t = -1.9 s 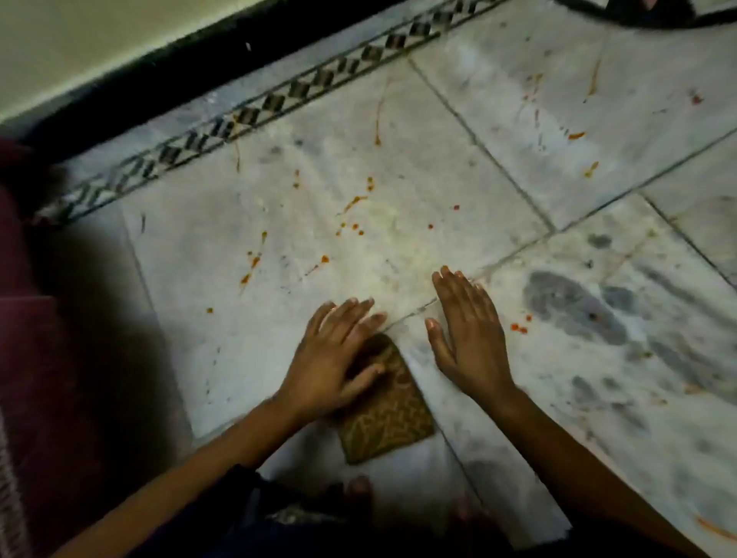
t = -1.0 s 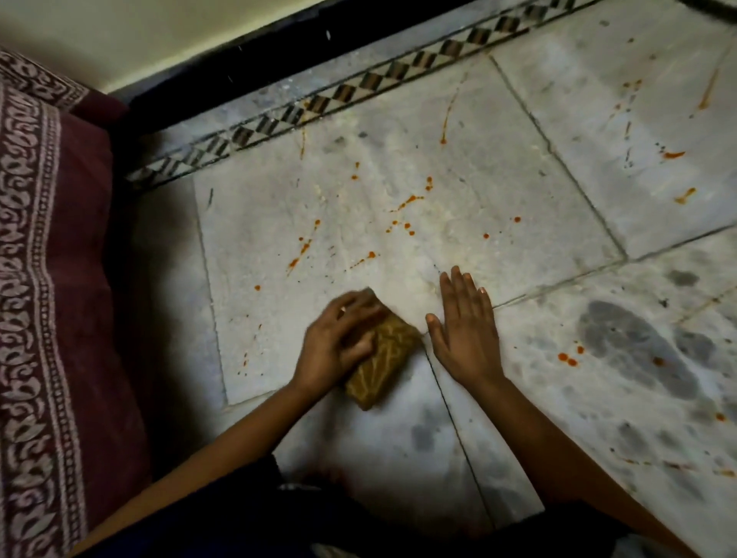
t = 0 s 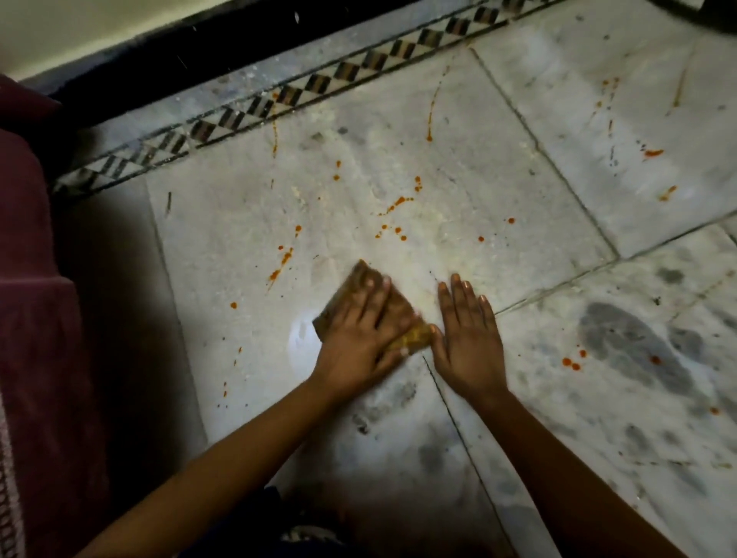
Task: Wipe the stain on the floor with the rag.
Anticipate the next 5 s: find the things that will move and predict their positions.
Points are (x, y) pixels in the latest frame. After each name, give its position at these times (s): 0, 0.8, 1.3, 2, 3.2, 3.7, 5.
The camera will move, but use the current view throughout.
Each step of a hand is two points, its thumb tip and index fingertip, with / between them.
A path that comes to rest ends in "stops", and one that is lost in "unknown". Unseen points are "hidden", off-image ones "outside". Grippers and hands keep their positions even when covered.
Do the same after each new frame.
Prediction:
mustard-brown patterned rag: (368, 313) (318, 294) (236, 360) (242, 327) (267, 250) (268, 224) (284, 221)
left hand: (405, 343)/(412, 305) (351, 300)/(346, 258) (266, 357)/(261, 314) (274, 343)/(258, 298) (311, 276)/(303, 227) (302, 237)/(286, 198) (314, 242)/(310, 209)
right hand: (435, 323)/(445, 284) (434, 321)/(445, 282) (369, 338)/(388, 300) (370, 343)/(389, 300) (389, 305)/(415, 267) (400, 287)/(423, 253) (408, 239)/(438, 209)

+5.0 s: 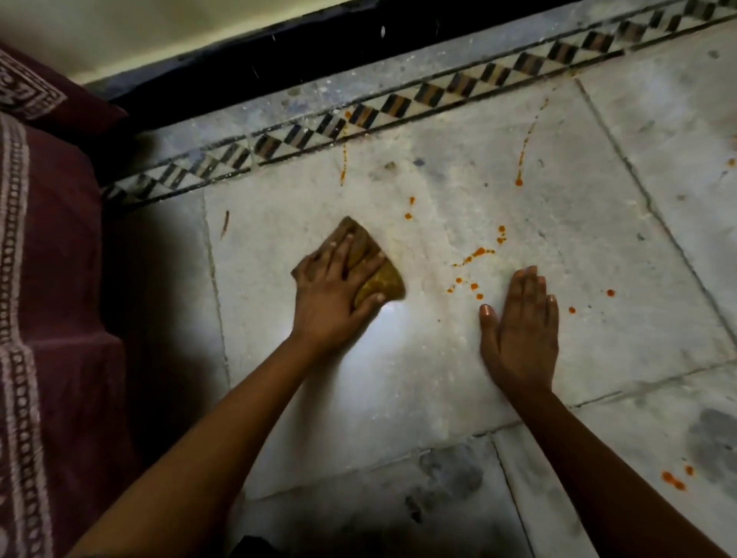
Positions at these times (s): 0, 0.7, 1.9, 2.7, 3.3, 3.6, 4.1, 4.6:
mustard-brown patterned rag: (352, 269) (316, 213) (333, 129) (429, 168) (419, 239) (388, 221) (434, 263) (446, 288)
left hand: (380, 294)/(377, 253) (338, 223)/(334, 190) (353, 138)/(343, 114) (449, 182)/(448, 160) (445, 261)/(451, 224) (415, 228)/(405, 200) (455, 287)/(449, 239) (458, 318)/(472, 271)
right hand: (487, 303)/(523, 271) (487, 303)/(520, 272) (487, 301)/(518, 273) (488, 302)/(516, 272) (493, 311)/(522, 279) (539, 353)/(575, 314) (541, 353)/(597, 322) (543, 355)/(595, 322)

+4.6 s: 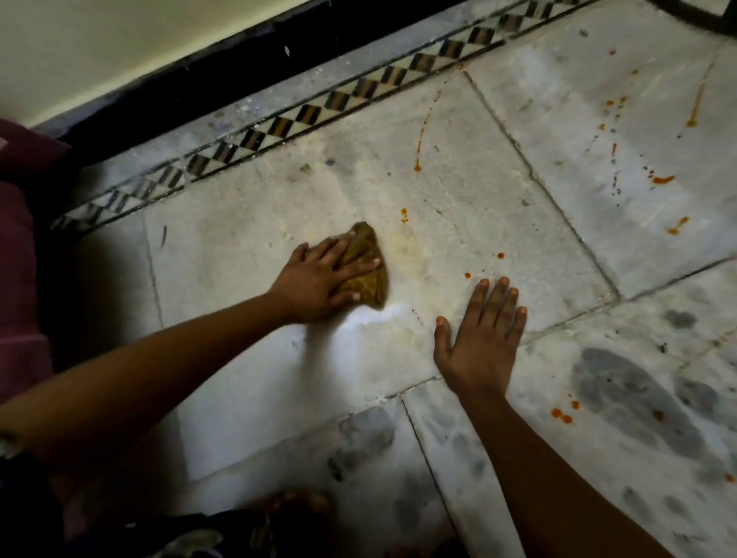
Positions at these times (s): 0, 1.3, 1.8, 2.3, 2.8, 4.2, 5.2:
mustard-brown patterned rag: (350, 269) (465, 212) (462, 219) (411, 187) (394, 155) (476, 71) (435, 143)
left hand: (362, 294)/(374, 251) (485, 226)/(489, 194) (475, 231)/(481, 200) (424, 195)/(423, 168) (406, 159)/(404, 136) (494, 84)/(488, 66) (449, 154)/(449, 126)
right hand: (445, 318)/(489, 283) (506, 317)/(555, 296) (508, 315)/(557, 295) (488, 238)/(531, 213) (475, 212)/(512, 184) (475, 215)/(511, 188) (495, 221)/(527, 191)

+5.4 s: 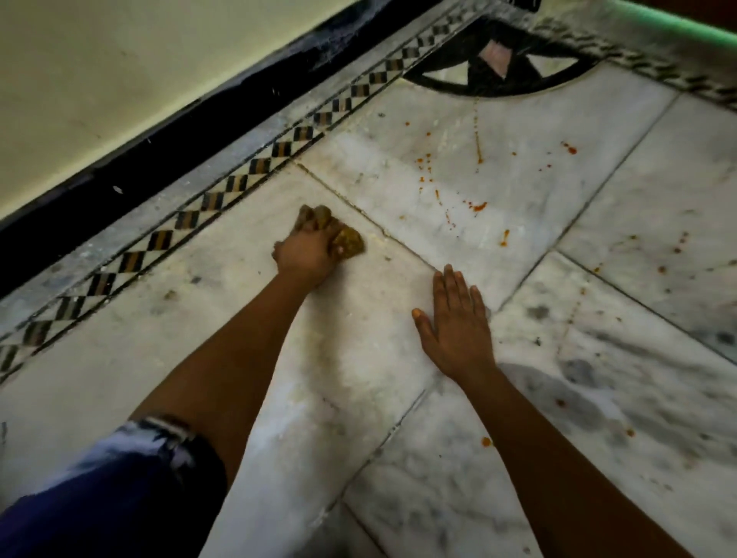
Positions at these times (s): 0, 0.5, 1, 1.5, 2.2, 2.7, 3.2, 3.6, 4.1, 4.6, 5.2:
mustard-brown patterned rag: (327, 237) (367, 257) (387, 170) (403, 163) (402, 176) (417, 131) (427, 119) (432, 100) (458, 115) (447, 138) (427, 148)
left hand: (345, 247)/(332, 213) (377, 248)/(366, 228) (398, 174)/(392, 152) (432, 175)/(422, 152) (417, 191)/(419, 169) (437, 145)/(431, 125) (449, 127)/(438, 110) (450, 105)/(440, 91) (466, 123)/(464, 107) (456, 147)/(454, 126) (444, 158)/(436, 139)
right hand: (418, 309)/(440, 270) (507, 322)/(534, 279) (499, 258)/(538, 229) (478, 250)/(532, 229) (478, 248)/(532, 229) (480, 248)/(532, 230) (479, 249)/(531, 232) (480, 250)/(529, 234) (479, 251)/(528, 236) (479, 251)/(527, 236) (482, 247)/(531, 229)

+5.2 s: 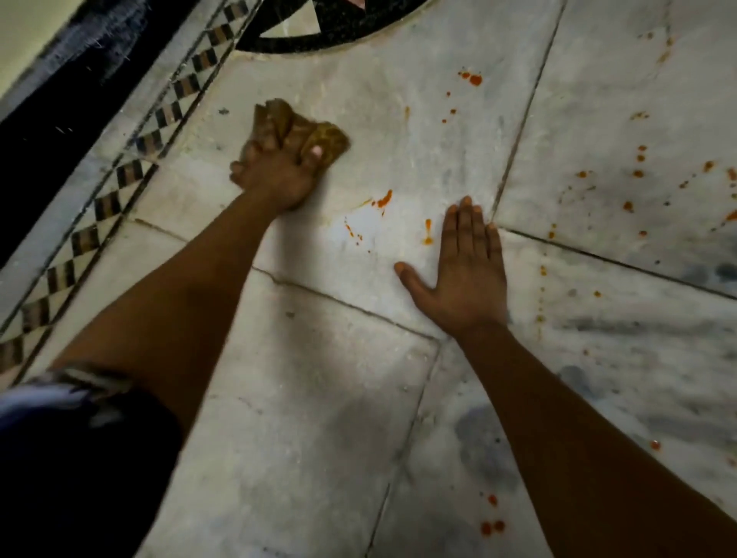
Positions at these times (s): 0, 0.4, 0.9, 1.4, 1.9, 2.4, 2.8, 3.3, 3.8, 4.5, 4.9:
mustard-brown patterned rag: (293, 142) (301, 206) (370, 232) (389, 231) (400, 141) (456, 76) (464, 62) (467, 38) (515, 52) (372, 61) (411, 2)
left hand: (318, 149)/(301, 123) (321, 216)/(296, 185) (390, 256)/(387, 212) (409, 253)/(404, 210) (415, 159)/(412, 129) (475, 91)/(480, 61) (489, 81)/(486, 50) (494, 55)/(482, 26) (532, 69)/(538, 40) (390, 70)/(372, 50) (429, 12)/outside
right hand: (402, 259)/(457, 208) (473, 230)/(503, 186) (471, 231)/(502, 184) (497, 180)/(518, 143) (486, 146)/(530, 110) (486, 145)/(529, 114) (487, 143)/(530, 113) (489, 145)/(530, 117) (487, 142)/(529, 115) (486, 146)/(530, 117) (488, 148)/(531, 119)

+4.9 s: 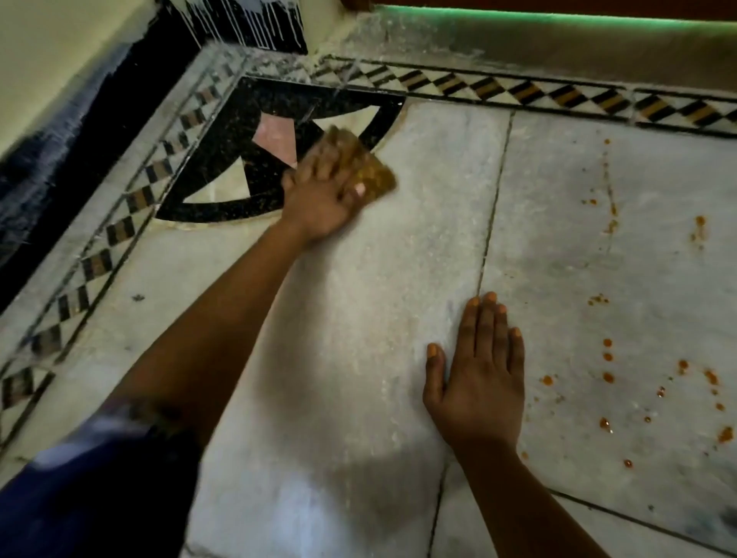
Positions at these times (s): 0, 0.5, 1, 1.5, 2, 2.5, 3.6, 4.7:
mustard-brown patterned rag: (343, 170) (337, 139) (296, 202) (209, 314) (268, 448) outside hidden hidden
left hand: (362, 184)/(357, 155) (362, 151)/(345, 127) (331, 205)/(314, 180) (229, 329)/(207, 293) (293, 472)/(290, 416) outside unknown
right hand: (439, 343)/(483, 303) (438, 343)/(482, 302) (437, 343)/(481, 303) (438, 346)/(480, 300) (434, 348)/(478, 302) outside unknown

